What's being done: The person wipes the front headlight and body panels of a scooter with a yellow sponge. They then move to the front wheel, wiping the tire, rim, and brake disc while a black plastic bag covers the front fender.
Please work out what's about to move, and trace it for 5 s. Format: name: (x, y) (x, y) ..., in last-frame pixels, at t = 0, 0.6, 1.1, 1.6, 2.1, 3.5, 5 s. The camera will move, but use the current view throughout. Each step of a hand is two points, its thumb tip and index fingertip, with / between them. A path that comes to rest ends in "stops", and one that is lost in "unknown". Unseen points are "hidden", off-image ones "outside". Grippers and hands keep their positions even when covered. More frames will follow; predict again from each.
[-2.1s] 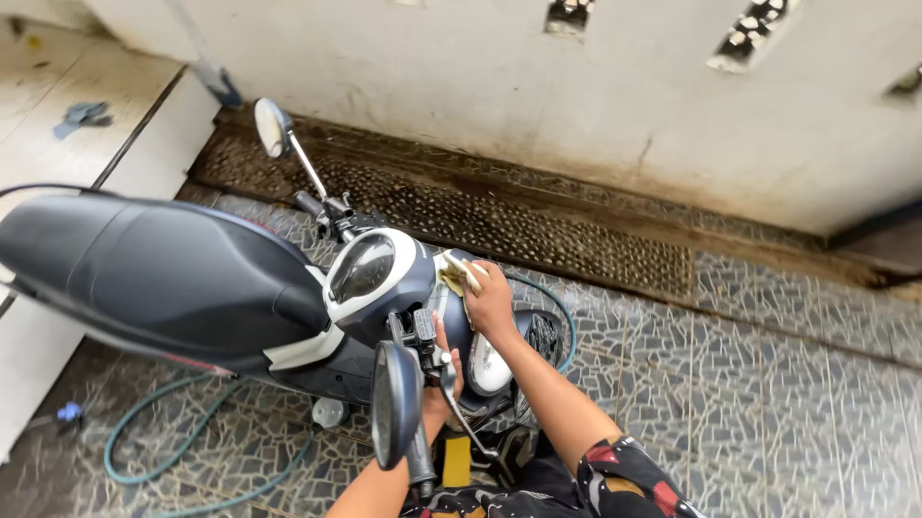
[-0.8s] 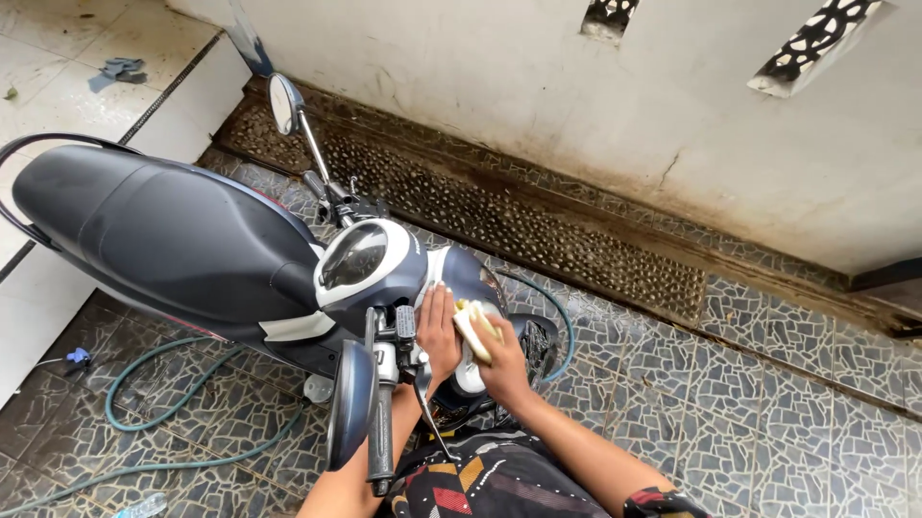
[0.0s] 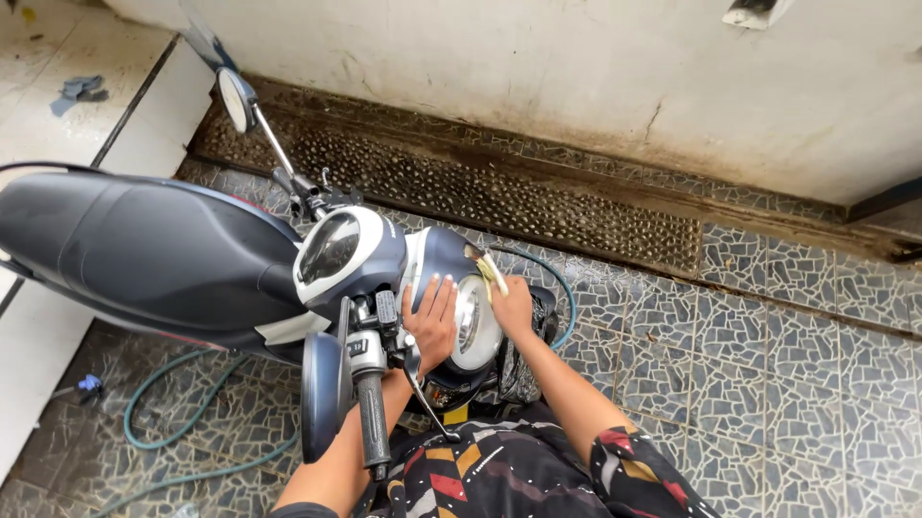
pale yellow wiping cloth: (491, 273) (488, 291) (470, 282) (446, 287) (431, 281) (416, 242) (443, 281)
left hand: (450, 317)/(451, 287) (455, 316)/(457, 289) (438, 313)/(431, 280) (424, 312)/(412, 280) (426, 316)/(412, 288) (431, 318)/(412, 286) (435, 327)/(423, 295)
right hand: (494, 284)/(495, 281) (479, 303)/(494, 293) (475, 300)/(471, 273) (444, 315)/(439, 280) (434, 299)/(423, 274) (417, 279)/(414, 277) (451, 309)/(448, 284)

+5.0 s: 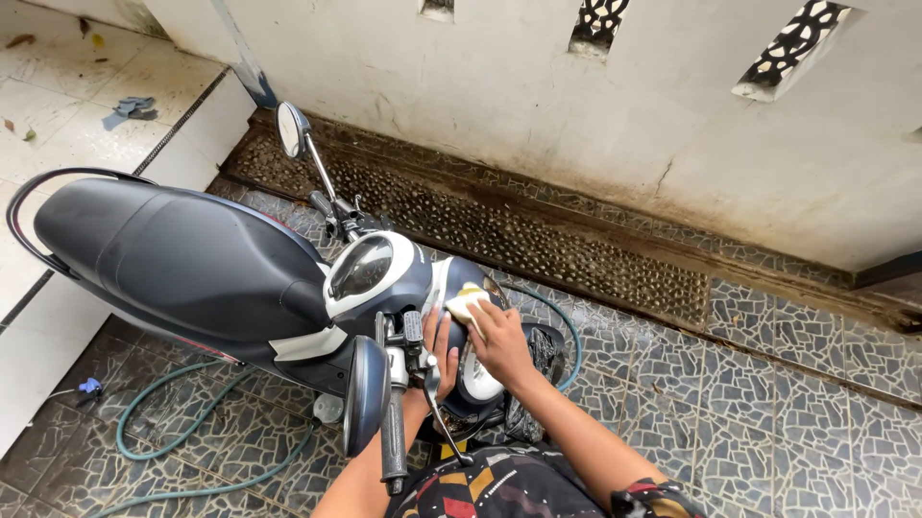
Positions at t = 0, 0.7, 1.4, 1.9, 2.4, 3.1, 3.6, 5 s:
pale yellow wiping cloth: (465, 302) (485, 320) (495, 298) (471, 292) (499, 275) (512, 310) (528, 345) (548, 321)
left hand: (453, 345)/(445, 313) (466, 341)/(465, 309) (479, 338)/(463, 305) (486, 331)/(452, 313) (487, 339)/(457, 314) (503, 340)/(482, 317) (504, 355)/(493, 332) (532, 359)/(527, 346)
right hand: (470, 329)/(469, 306) (486, 327)/(491, 303) (499, 320)/(495, 295) (486, 320)/(469, 303) (507, 276)/(497, 259) (519, 326)/(507, 310) (524, 377)/(518, 368) (547, 333)/(547, 305)

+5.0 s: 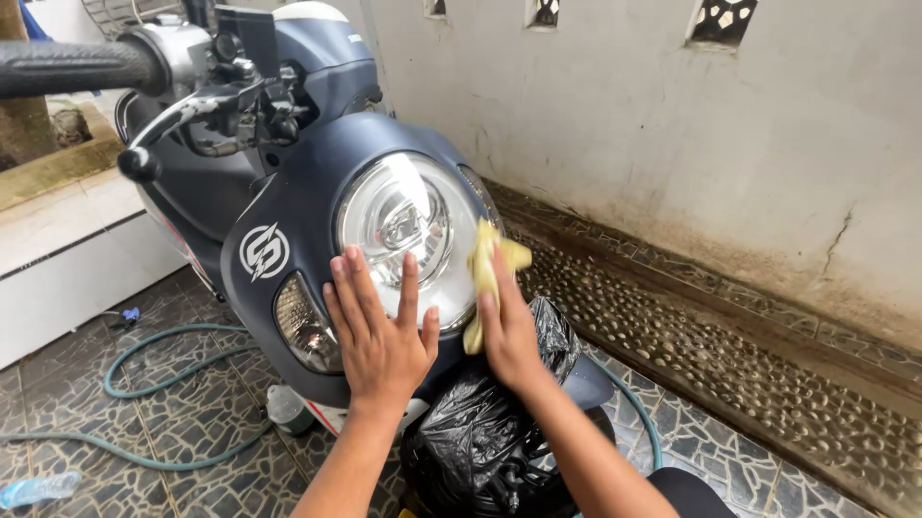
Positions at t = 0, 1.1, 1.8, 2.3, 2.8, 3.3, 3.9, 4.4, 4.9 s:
pale yellow wiping cloth: (491, 273) (497, 206) (539, 310) (521, 348) (585, 359) (557, 407) (552, 385) (549, 370) (560, 366)
left hand: (432, 303)/(410, 252) (446, 296)/(423, 252) (434, 305)/(422, 260) (468, 397)/(436, 347) (481, 424)/(457, 368) (484, 426)/(474, 372) outside/(517, 491) (511, 457)/(498, 414) (501, 455)/(494, 412)
right hand: (485, 292)/(497, 249) (513, 211)/(515, 186) (540, 335)/(542, 299) (486, 392)/(483, 347) (595, 372)/(573, 361) (494, 405)/(517, 376) (469, 428)/(467, 412) (535, 397)/(530, 377) (558, 400)/(564, 370)

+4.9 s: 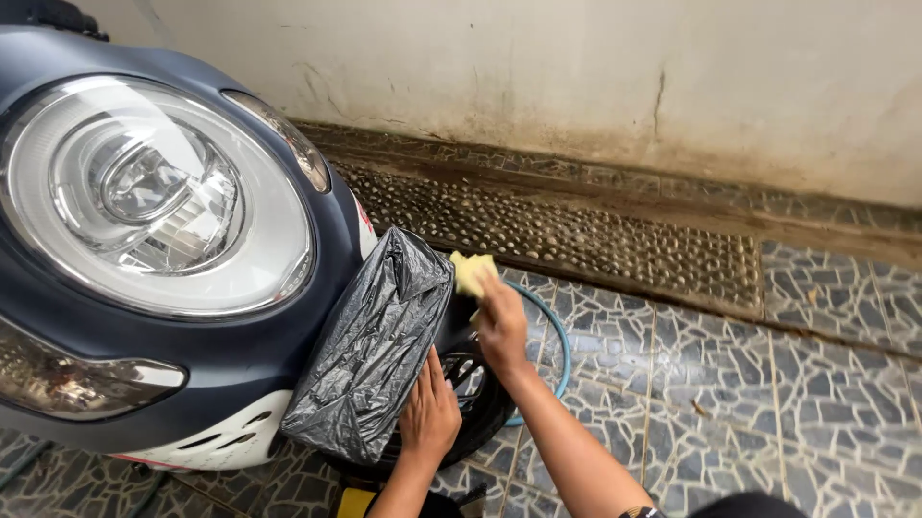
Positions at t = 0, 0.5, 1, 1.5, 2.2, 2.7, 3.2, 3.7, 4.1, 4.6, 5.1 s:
pale yellow wiping cloth: (474, 273) (475, 294) (505, 283) (489, 313) (399, 449) (380, 438) (447, 434) (429, 431) (469, 439) (432, 436) (500, 484)
left hand: (448, 382)/(428, 344) (479, 362)/(442, 338) (487, 359)/(451, 342) (456, 387)/(414, 384) (363, 471)/(370, 426) (357, 440)/(373, 416) (419, 446)/(407, 439) (384, 434)/(388, 416) (389, 436)/(399, 420) (381, 468)/(385, 444) (428, 459)/(450, 442)
right hand: (483, 306)/(479, 276) (460, 330)/(455, 298) (505, 309)/(501, 279) (486, 354)/(468, 331) (435, 453)/(415, 443) (424, 447)/(406, 440) (470, 464)/(451, 450) (440, 450)/(422, 424) (489, 458)/(466, 437) (446, 474)/(424, 458) (459, 477)/(438, 460)

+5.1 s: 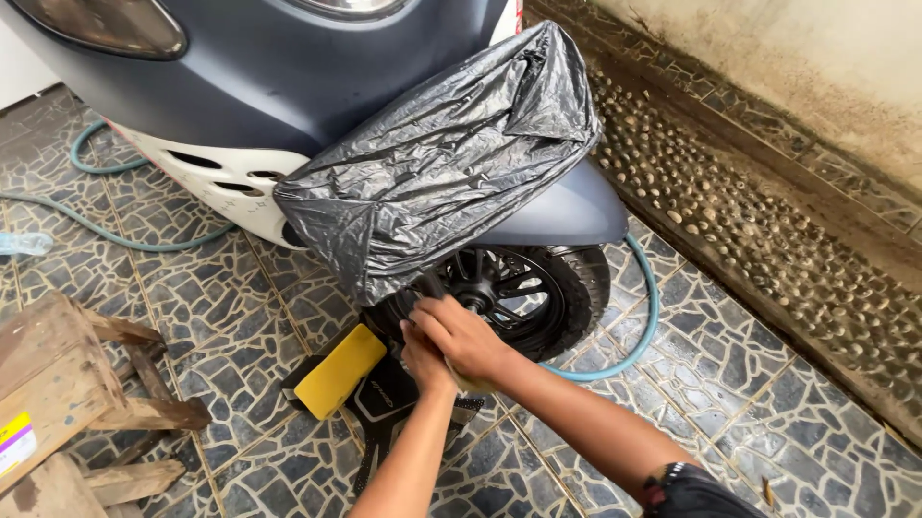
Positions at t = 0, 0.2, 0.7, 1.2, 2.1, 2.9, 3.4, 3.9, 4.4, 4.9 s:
pale yellow wiping cloth: (464, 380) (443, 342) (463, 353) (423, 313) (442, 331) (444, 344) (446, 360) (496, 307) (455, 300) (463, 298)
left hand: (412, 324)/(441, 324) (450, 339)/(444, 324) (430, 331)/(444, 332) (389, 297)/(407, 288) (422, 313)/(436, 315) (433, 322)/(443, 333) (421, 349)/(449, 349) (479, 309)/(483, 305) (440, 269)/(428, 268) (434, 276)/(434, 278)
right hand: (426, 343)/(414, 314) (450, 346)/(453, 334) (478, 396)/(479, 363) (448, 353)/(452, 334) (448, 374)/(448, 361) (452, 376)/(453, 364) (455, 384)/(453, 369) (504, 325)/(497, 297) (472, 315)/(456, 302) (481, 327)/(465, 294)

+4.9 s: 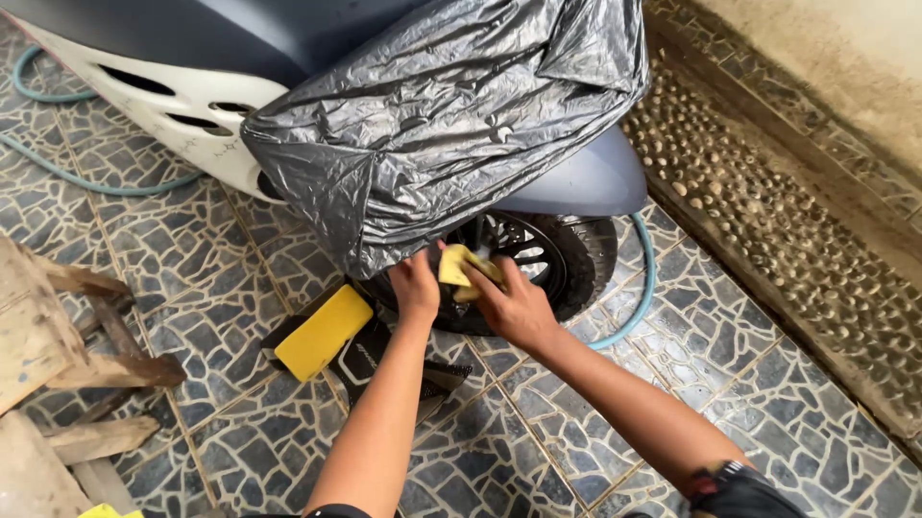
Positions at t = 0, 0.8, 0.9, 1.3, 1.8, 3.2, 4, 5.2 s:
pale yellow wiping cloth: (464, 269) (451, 263) (454, 259) (486, 281) (467, 314) (485, 304) stops
left hand: (434, 243)/(434, 245) (393, 239)/(396, 233) (393, 241)/(403, 236) (396, 241)/(407, 238) (390, 237)/(405, 227) (447, 299)/(460, 305) (474, 311)/(466, 313) (455, 315)/(459, 314)
right hand: (480, 301)/(467, 265) (471, 285)/(474, 280) (468, 277)/(476, 281) (488, 309)/(485, 278) (455, 325)/(454, 322) (480, 319)/(489, 303) (482, 333)/(485, 324) (473, 329)/(479, 312)

